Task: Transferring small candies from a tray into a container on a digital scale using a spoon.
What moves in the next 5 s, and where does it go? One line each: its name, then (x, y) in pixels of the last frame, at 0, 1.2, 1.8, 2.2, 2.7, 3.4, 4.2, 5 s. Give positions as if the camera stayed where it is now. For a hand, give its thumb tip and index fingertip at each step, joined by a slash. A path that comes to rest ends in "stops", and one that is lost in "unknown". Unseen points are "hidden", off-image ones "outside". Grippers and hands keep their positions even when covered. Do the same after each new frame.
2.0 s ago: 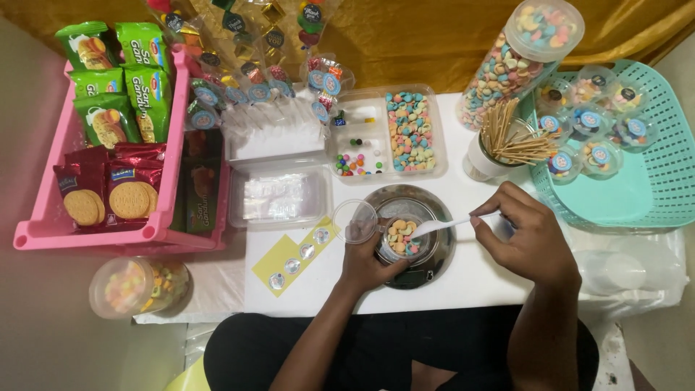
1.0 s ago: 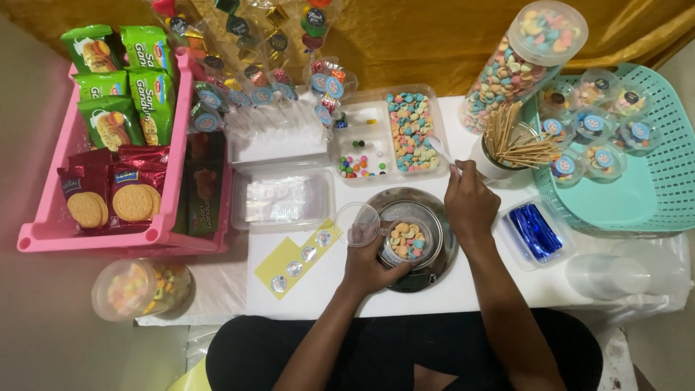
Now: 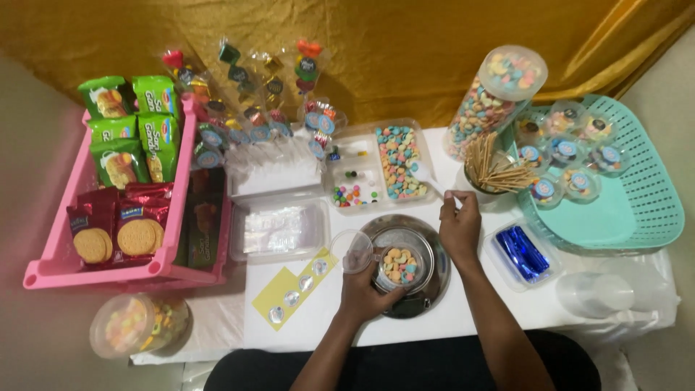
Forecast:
white plastic spoon: (433, 185) (437, 239) (443, 246) (441, 244) (439, 262) (436, 200) (427, 181) (425, 183)
small blue candy: hidden (407, 226) (407, 242) (408, 245) stops
right hand: (452, 195)/(452, 194) (466, 244)/(459, 247) (471, 247)/(466, 250) (469, 257)/(465, 256) (466, 266)/(462, 270) (455, 208)/(454, 209) (441, 184)/(442, 186) (436, 190)/(437, 189)

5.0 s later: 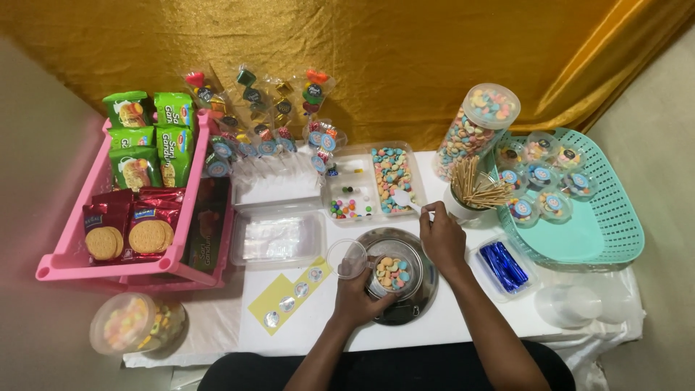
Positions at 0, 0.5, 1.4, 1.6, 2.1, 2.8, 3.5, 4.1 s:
white plastic spoon: (415, 206) (416, 204) (419, 208) (421, 214) (425, 252) (433, 255) (427, 270) (428, 213)
small pink candy: hidden (404, 197) (403, 199) (403, 205) (403, 258) (395, 266) hidden hidden
right hand: (425, 213)/(426, 212) (422, 211)/(425, 210) (435, 215)/(433, 220) (444, 222)/(440, 224) (453, 248)/(449, 251) (459, 258)/(457, 254) (451, 270)/(450, 266) (444, 224)/(445, 220)

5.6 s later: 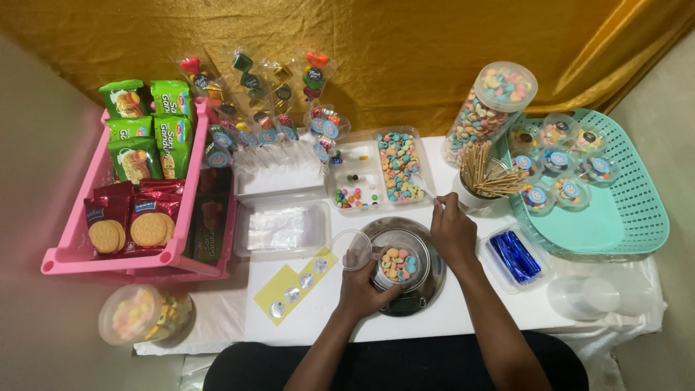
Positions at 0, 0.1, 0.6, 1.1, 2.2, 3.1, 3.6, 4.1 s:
small pink candy: hidden hidden hidden hidden hidden hidden (399, 166) (402, 187)
right hand: (438, 202)/(441, 202) (438, 201)/(442, 201) (428, 191)/(431, 192) (435, 195)/(438, 196) (436, 197)/(440, 197) (433, 194)/(435, 194) (432, 192)/(432, 192) (443, 204)/(441, 204)

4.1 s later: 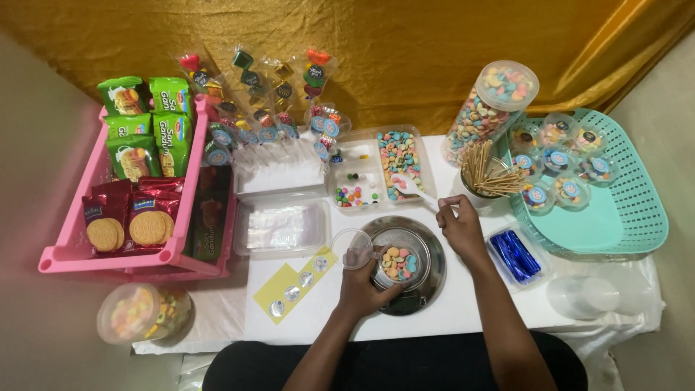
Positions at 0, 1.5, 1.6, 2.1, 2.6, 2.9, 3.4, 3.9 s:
white plastic spoon: (421, 194) (441, 254) (435, 259) (434, 257) (431, 260) (431, 263) (426, 265) (444, 211)
small pink candy: (402, 185) (400, 252) (402, 251) hidden hidden hidden hidden hidden
right hand: (443, 202)/(441, 202) (467, 261)/(468, 256) (458, 263)/(461, 258) (459, 264)/(462, 259) (455, 266)/(460, 262) (454, 269)/(458, 265) (450, 270)/(452, 265) (461, 225)/(453, 216)

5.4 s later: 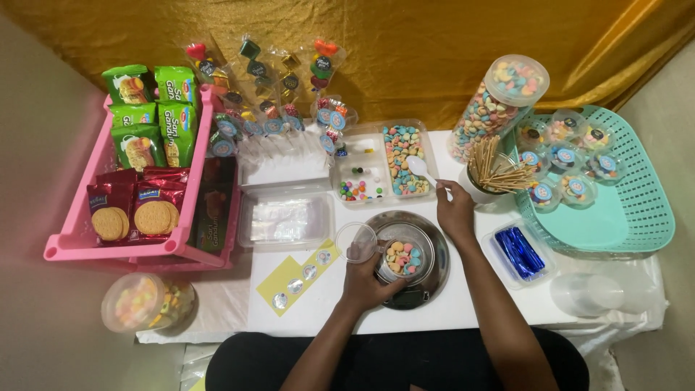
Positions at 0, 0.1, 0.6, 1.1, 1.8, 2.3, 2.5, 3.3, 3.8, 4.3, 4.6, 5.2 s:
white plastic spoon: (429, 177) (427, 176) (419, 175) (433, 203) (431, 247) (430, 249) (432, 252) (435, 255) (436, 252) (437, 251) (440, 250) (435, 251)
small yellow candy: hidden hidden (402, 163) (408, 192) (398, 250) hidden hidden hidden hidden hidden hidden hidden
right hand: (442, 184)/(438, 181) (438, 184)/(434, 181) (433, 182)/(427, 180) (458, 211)/(449, 209) (463, 254)/(454, 246) (450, 252)/(443, 248) (453, 255)/(446, 251) (456, 257)/(448, 253) (457, 256)/(449, 249) (457, 251)/(451, 246) (462, 251)/(455, 246) (454, 253)/(448, 248)

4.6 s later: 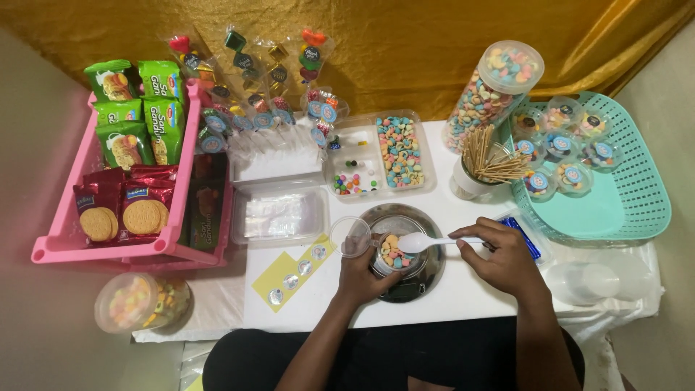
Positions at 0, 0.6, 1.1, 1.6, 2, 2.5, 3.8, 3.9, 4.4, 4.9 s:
white plastic spoon: (437, 241) (431, 242) (432, 241) (433, 220) (421, 145) (424, 167) (393, 183) hidden hidden hidden
right hand: (458, 241)/(452, 237) (450, 243)/(445, 238) (452, 243)/(446, 239) (455, 228)/(448, 215) (431, 154)/(431, 149) (436, 179)/(437, 173) (400, 171)/(405, 161) (380, 172)/(383, 170) (362, 187)/(366, 183) (365, 185)/(368, 184)

